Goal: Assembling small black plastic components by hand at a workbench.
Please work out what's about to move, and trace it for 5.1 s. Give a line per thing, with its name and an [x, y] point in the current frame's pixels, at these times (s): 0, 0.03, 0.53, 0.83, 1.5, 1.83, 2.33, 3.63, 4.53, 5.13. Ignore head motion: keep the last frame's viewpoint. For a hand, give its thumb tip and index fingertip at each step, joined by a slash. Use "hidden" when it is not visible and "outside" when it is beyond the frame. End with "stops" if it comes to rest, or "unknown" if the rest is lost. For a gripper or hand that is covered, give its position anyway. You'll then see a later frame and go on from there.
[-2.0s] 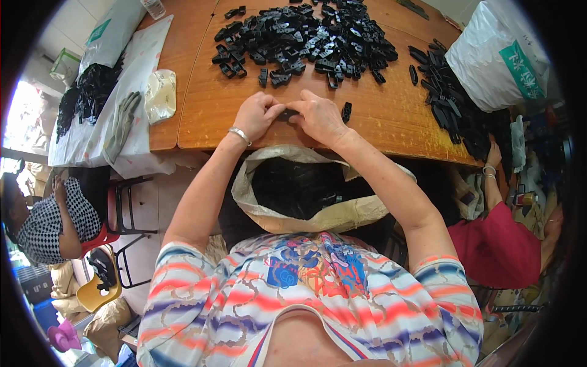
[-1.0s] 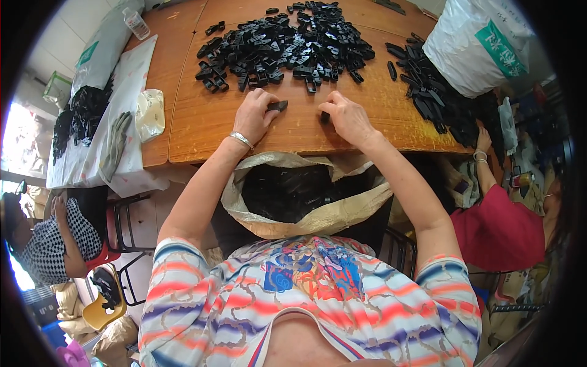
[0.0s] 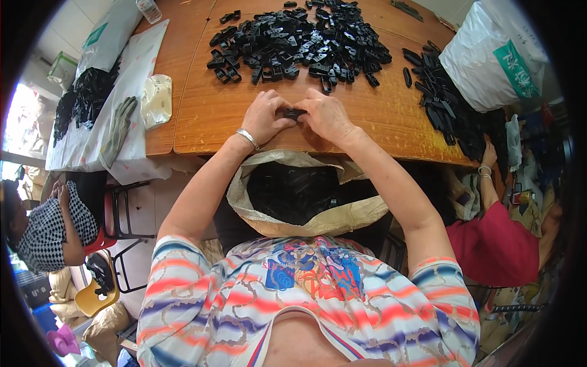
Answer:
black plastic buckle frame: [288, 114] [288, 114] [298, 151] hidden hidden hidden hidden hidden hidden hidden
black plastic buckle insert: [296, 112] [295, 112] [303, 149] hidden hidden hidden hidden hidden hidden hidden
black plastic buckle frame: hidden hidden hidden [259, 74] [290, 117] [294, 121] [295, 119] [293, 119] hidden hidden
black plastic buckle insert: hidden hidden hidden hidden [343, 79] [343, 92] [338, 101] [297, 118] hidden hidden
black plastic buckle insert: hidden hidden hidden hidden hidden hidden hidden hidden [336, 84] [337, 98]
left hand: [291, 120]/[287, 108] [291, 119]/[287, 109] [272, 92]/[266, 86] [261, 78]/[257, 69] [284, 112]/[282, 103] [283, 116]/[297, 107] [289, 125]/[291, 112] [290, 112]/[282, 111] [293, 109]/[291, 99] [297, 110]/[297, 90]
right hand: [300, 116]/[298, 108] [301, 117]/[298, 109] [305, 157]/[303, 143] [312, 154]/[310, 148] [351, 80]/[342, 72] [353, 91]/[343, 86] [337, 107]/[347, 104] [299, 124]/[299, 116] [342, 102]/[340, 97] [331, 94]/[329, 92]

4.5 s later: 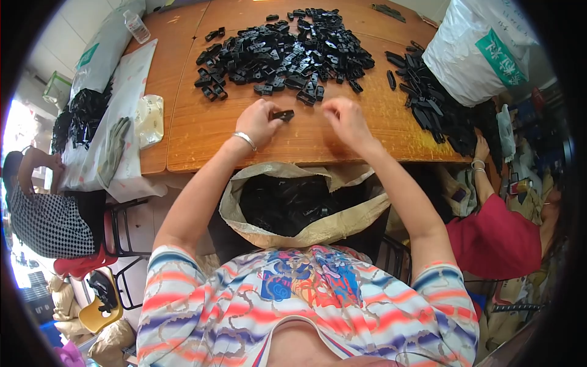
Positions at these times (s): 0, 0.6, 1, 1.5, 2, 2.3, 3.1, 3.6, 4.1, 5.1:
black plastic buckle frame: [283, 116] [288, 123] [287, 117] [284, 125] [290, 128] [288, 195] hidden hidden hidden hidden
black plastic buckle insert: [319, 94] [320, 108] [294, 125] [291, 122] [294, 127] [292, 194] hidden hidden hidden hidden
black plastic buckle frame: [306, 99] [306, 99] [306, 99] [306, 99] [306, 99] [304, 99] [291, 113] stops
black plastic buckle insert: hidden hidden hidden hidden hidden hidden [309, 90] [309, 90] [305, 88] [296, 114]
left hand: [279, 122]/[277, 112] [283, 123]/[281, 103] [289, 120]/[289, 111] [280, 133]/[278, 122] [280, 124]/[273, 123] [295, 109]/[295, 99] [288, 119]/[285, 114] [288, 118]/[283, 108] [288, 119]/[282, 109] [289, 121]/[284, 113]
right hand: [326, 111]/[324, 107] [314, 104]/[313, 103] [289, 115]/[295, 113] [289, 127]/[289, 117] [291, 131]/[289, 118] [298, 200]/[295, 185] outside [309, 191]/[299, 191] [312, 87]/[305, 84] [298, 118]/[295, 110]

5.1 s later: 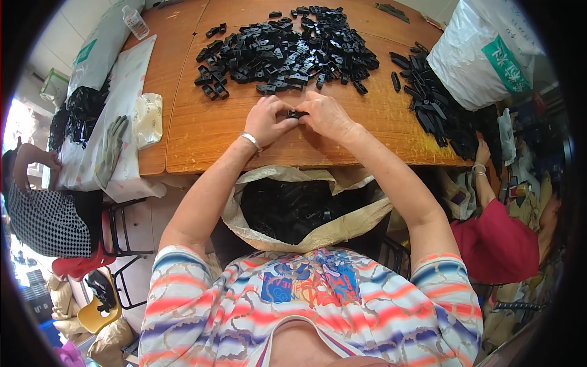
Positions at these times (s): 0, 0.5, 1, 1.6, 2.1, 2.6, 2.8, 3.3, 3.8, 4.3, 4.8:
black plastic buckle frame: [293, 115] [302, 133] hidden hidden hidden hidden hidden hidden hidden hidden hidden
black plastic buckle insert: [301, 114] [309, 133] hidden hidden hidden hidden hidden hidden hidden hidden hidden
black plastic buckle frame: [266, 89] [272, 98] [279, 106] [287, 117] [284, 118] [285, 118] hidden hidden hidden hidden hidden
black plastic buckle insert: [320, 82] [320, 82] [320, 82] [315, 95] [292, 113] [288, 116] hidden hidden hidden hidden hidden
black plastic buckle frame: hidden hidden hidden hidden hidden hidden [278, 84] [279, 82] [291, 113] stops
black plastic buckle insert: [360, 87] [360, 87] [360, 87] [360, 87] [360, 87] [360, 87] [360, 87] [360, 87] [359, 86] [304, 107] [299, 112]
left hand: [293, 120]/[287, 112] [283, 100]/[279, 96] [278, 114]/[272, 105] [281, 124]/[278, 112] [279, 124]/[277, 112] [284, 110]/[279, 111] [286, 113]/[279, 112] [280, 88]/[277, 77] [291, 120]/[285, 112] [288, 119]/[283, 108] [289, 110]/[283, 110]
right hand: [302, 118]/[300, 110] [309, 140]/[306, 127] [327, 112]/[323, 110] [317, 94]/[324, 93] [295, 117]/[293, 109] [286, 124]/[289, 115] [286, 130]/[289, 106] [303, 211]/[296, 198] [358, 89]/[364, 82] [305, 112]/[309, 104] [296, 120]/[297, 109]

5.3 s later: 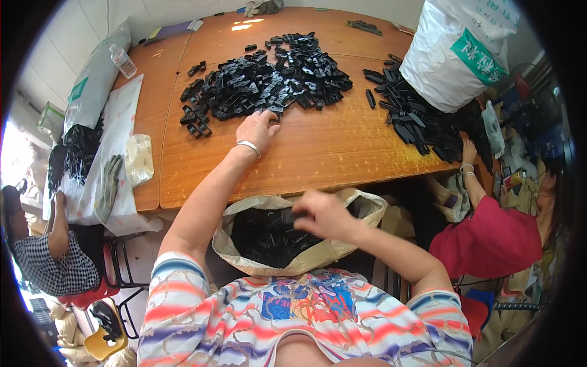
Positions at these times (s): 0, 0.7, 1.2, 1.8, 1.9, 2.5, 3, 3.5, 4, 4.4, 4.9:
black plastic buckle frame: [273, 120] [273, 152] [267, 149] [273, 153] [274, 151] hidden hidden hidden hidden hidden hidden
black plastic buckle insert: hidden [304, 100] [275, 142] [276, 152] [276, 150] hidden hidden hidden hidden hidden hidden
black plastic buckle frame: hidden hidden [272, 113] [272, 113] [272, 113] [273, 119] [286, 145] [281, 151] [298, 157] [288, 151] [291, 152]
black plastic buckle insert: hidden hidden hidden hidden hidden hidden [325, 104] [313, 144] [327, 153] [300, 149] [295, 151]
left hand: [276, 126]/[272, 119] [276, 156]/[270, 144] [272, 155]/[265, 145] [268, 147]/[261, 147] [271, 149]/[264, 149] [267, 118]/[267, 116] [284, 147]/[283, 141] [280, 156]/[280, 142] [286, 159]/[295, 149] [284, 156]/[283, 146] [285, 154]/[284, 149]
right hand: [298, 224]/[298, 211] [303, 105]/[307, 96] [283, 143]/[281, 134] [275, 157]/[275, 149] [277, 154]/[276, 145] [293, 191]/[294, 184] [323, 108]/[326, 99] [311, 145]/[312, 134] [327, 153]/[329, 149] [299, 153]/[300, 144] [292, 156]/[291, 147]

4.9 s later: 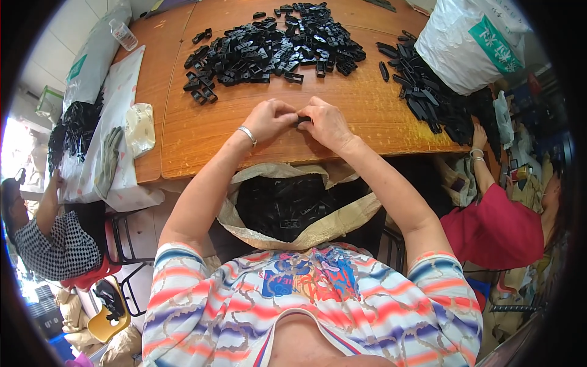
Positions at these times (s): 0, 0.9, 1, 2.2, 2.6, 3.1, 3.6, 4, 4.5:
black plastic buckle frame: [293, 78] [294, 78] [295, 79] [306, 109] [299, 110] [309, 116] hidden hidden hidden
black plastic buckle insert: hidden hidden hidden [332, 103] [308, 107] [314, 114] hidden hidden hidden
black plastic buckle frame: hidden hidden hidden [322, 69] [322, 69] [322, 69] [322, 69] [328, 67] [318, 98]
left hand: [295, 121]/[293, 116] [292, 84]/[292, 75] [292, 83]/[292, 76] [299, 115]/[299, 104] [299, 114]/[296, 104] [301, 107]/[293, 108] [301, 99]/[298, 95] [329, 73]/[319, 67] [312, 103]/[315, 90]
right hand: [302, 124]/[301, 114] [334, 103]/[332, 100] [341, 92]/[340, 89] [335, 106]/[334, 98] [307, 113]/[308, 104] [310, 121]/[310, 109] [305, 152]/[305, 146] [348, 71]/[347, 63] [339, 90]/[344, 85]

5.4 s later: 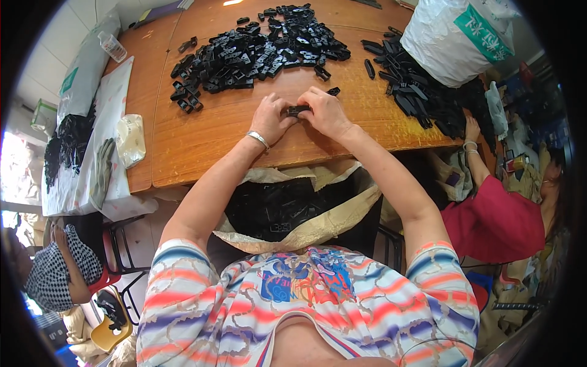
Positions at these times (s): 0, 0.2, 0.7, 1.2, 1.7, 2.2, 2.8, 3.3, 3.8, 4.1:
beige woven sack of black parts: [290, 208] [290, 208] [290, 208] [290, 208] [293, 205] [293, 204] [291, 211] [285, 211] [305, 204] [298, 204]
black plastic buckle frame: [293, 112] [293, 115] [301, 114] [322, 152] hidden hidden hidden hidden hidden hidden
black plastic buckle insert: [302, 108] [302, 111] [306, 112] [329, 151] hidden hidden hidden hidden hidden hidden
left hand: [293, 119]/[289, 107] [293, 119]/[290, 108] [295, 109]/[290, 109] [308, 156]/[307, 139] [300, 156]/[297, 155] [291, 153]/[282, 153] [298, 250]/[292, 246] [307, 261]/[300, 256] [298, 218]/[297, 214] [283, 194]/[291, 182]
right hand: [301, 113]/[303, 104] [303, 116]/[303, 106] [301, 117]/[300, 107] [329, 157]/[329, 146] [340, 227]/[339, 218] [304, 214]/[292, 192] [330, 228]/[313, 209] [305, 240]/[291, 229] [277, 250]/[257, 231] [298, 243]/[276, 231]

